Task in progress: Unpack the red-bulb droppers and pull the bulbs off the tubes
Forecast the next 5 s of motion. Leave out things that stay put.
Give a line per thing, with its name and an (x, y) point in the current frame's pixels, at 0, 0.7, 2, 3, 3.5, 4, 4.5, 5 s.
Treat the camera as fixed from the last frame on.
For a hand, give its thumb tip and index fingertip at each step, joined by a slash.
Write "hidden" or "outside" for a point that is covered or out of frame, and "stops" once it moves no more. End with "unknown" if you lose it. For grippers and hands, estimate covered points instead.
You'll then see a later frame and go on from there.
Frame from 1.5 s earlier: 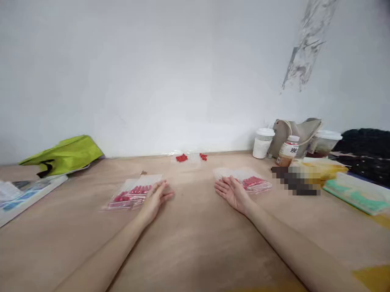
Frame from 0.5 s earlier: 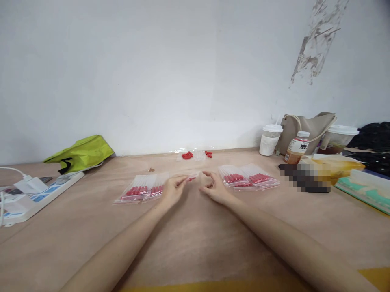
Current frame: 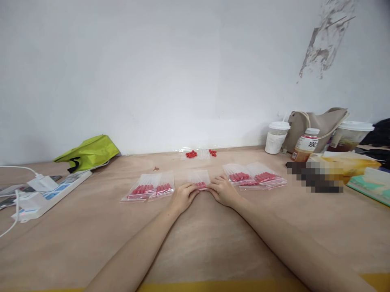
clear zip bag of droppers: (199, 181) (198, 181) (203, 186) (204, 189) (204, 188) (198, 189) stops
pair of red-bulb droppers: hidden hidden hidden hidden (210, 187) (215, 186) (230, 164) (220, 180)
left hand: (199, 190)/(202, 189) (200, 192)/(200, 194) (206, 201)/(202, 177) (201, 195)/(200, 181) (201, 193)/(201, 184) (193, 200)/(195, 187) (194, 201)/(192, 186) (193, 201)/(191, 186)
right hand: (208, 188)/(206, 189) (203, 191)/(202, 192) (213, 180)/(208, 180) (207, 194)/(208, 187) (213, 191)/(213, 188) (218, 188)/(217, 184) (231, 166)/(231, 164) (222, 187)/(218, 189)

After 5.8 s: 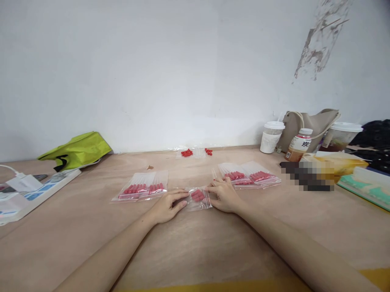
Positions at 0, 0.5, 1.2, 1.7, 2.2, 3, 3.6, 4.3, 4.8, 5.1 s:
clear zip bag of droppers: (196, 199) (194, 200) (192, 198) (193, 198) (193, 198) (194, 202) (194, 199) (196, 206) (192, 209) (189, 207)
pair of red-bulb droppers: hidden (200, 199) (226, 164) (209, 178) (208, 180) stops
red-bulb dropper: hidden hidden (194, 194) (194, 194) (194, 194) (196, 198) (226, 165) (212, 184) stops
right hand: (205, 200)/(205, 195) (203, 205)/(202, 198) (230, 162)/(229, 160) (214, 183)/(208, 182) (208, 187)/(206, 187) (201, 199)/(201, 196) (229, 162)/(229, 164) (210, 184)/(211, 184) stops

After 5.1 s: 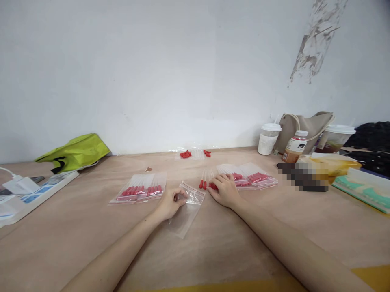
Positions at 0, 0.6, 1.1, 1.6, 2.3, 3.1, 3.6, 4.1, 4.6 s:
clear zip bag of droppers: (187, 208) (132, 187) stops
clear zip bag of droppers: (156, 186) (156, 186) (157, 183) (180, 186) (181, 189) (181, 190) (181, 189) (180, 187) (184, 190)
left hand: (185, 199)/(186, 197) (140, 178)/(139, 176) (158, 195)/(163, 195) (189, 193)/(190, 195) (187, 197)/(185, 201) (191, 199)/(189, 202) (190, 199)/(187, 200) (190, 197)/(191, 199) (183, 189)/(184, 192)
right hand: (209, 187)/(211, 187) (209, 186)/(211, 187) (209, 188)/(211, 187) (209, 190)/(209, 177) (206, 193)/(204, 188) (197, 196)/(196, 196) (195, 196)/(192, 198) (194, 196)/(193, 199) (195, 199)/(191, 201)

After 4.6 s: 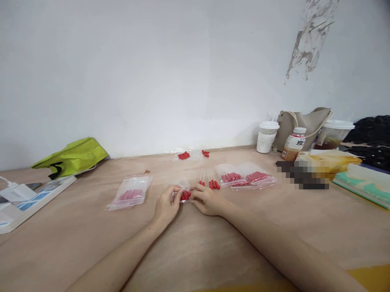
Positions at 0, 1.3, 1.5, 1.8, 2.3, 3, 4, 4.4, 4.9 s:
clear zip bag of droppers: (182, 192) (181, 199) (181, 200) (180, 200) (180, 200) (180, 200) (177, 195) (179, 192) (185, 194)
red-bulb dropper: hidden hidden hidden hidden (189, 201) (194, 197) (225, 159) (208, 180) (208, 185)
left hand: (181, 191)/(182, 194) (178, 207)/(182, 192) (178, 208)/(182, 192) (177, 208)/(182, 192) (177, 207)/(182, 194) (178, 205)/(181, 194) (177, 202)/(178, 190) (180, 200)/(181, 189) (184, 203)/(186, 190)
right hand: (193, 201)/(190, 202) (193, 200)/(188, 195) (192, 202)/(188, 200) (191, 201)/(186, 196) (193, 200)/(188, 197) (201, 197)/(190, 195) (221, 163)/(222, 162) (208, 182)/(205, 181) (203, 190)/(204, 185)

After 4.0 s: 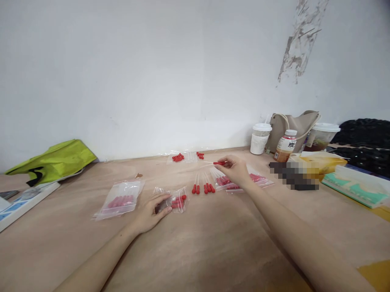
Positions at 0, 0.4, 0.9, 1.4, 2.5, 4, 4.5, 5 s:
clear zip bag of droppers: (171, 200) (173, 197) (179, 199) (174, 211) (173, 212) (167, 212) stops
red-bulb dropper: (220, 163) (203, 184) (203, 190) (204, 188) (204, 188) hidden hidden hidden
bunch of red-bulb droppers: (179, 202) (179, 202) (179, 202) (182, 218) (189, 214) (203, 189) (199, 187) (203, 188)
left hand: (171, 208)/(172, 196) (174, 205)/(175, 193) (178, 209)/(180, 195) (172, 221)/(179, 206) (171, 218)/(179, 205) (201, 183)/(198, 183) (192, 187)/(193, 181) (195, 179)/(192, 179)
right hand: (216, 166)/(217, 165) (202, 186)/(200, 185) (197, 195)/(199, 189) (184, 226)/(181, 212) (186, 225)/(186, 206) (208, 182)/(202, 181) (196, 188)/(197, 184) (199, 193)/(203, 175)

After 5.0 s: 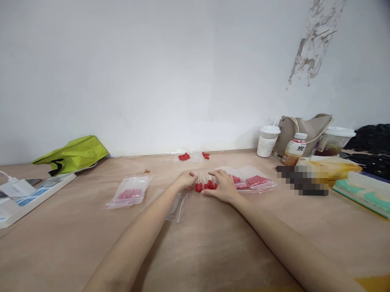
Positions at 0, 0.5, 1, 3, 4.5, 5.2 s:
clear zip bag of droppers: (172, 206) (172, 206) (168, 205) (142, 185) stops
clear zip bag of droppers: (129, 195) (129, 195) (129, 195) hidden (171, 205) (172, 204)
left hand: (199, 177)/(197, 178) (173, 208)/(181, 197) (177, 195)/(179, 189) unknown
right hand: (203, 191)/(208, 174) (209, 184)/(208, 184) (210, 182)/(210, 183) (210, 183)/(210, 185) (193, 210)/(194, 211) (197, 207)/(196, 211)

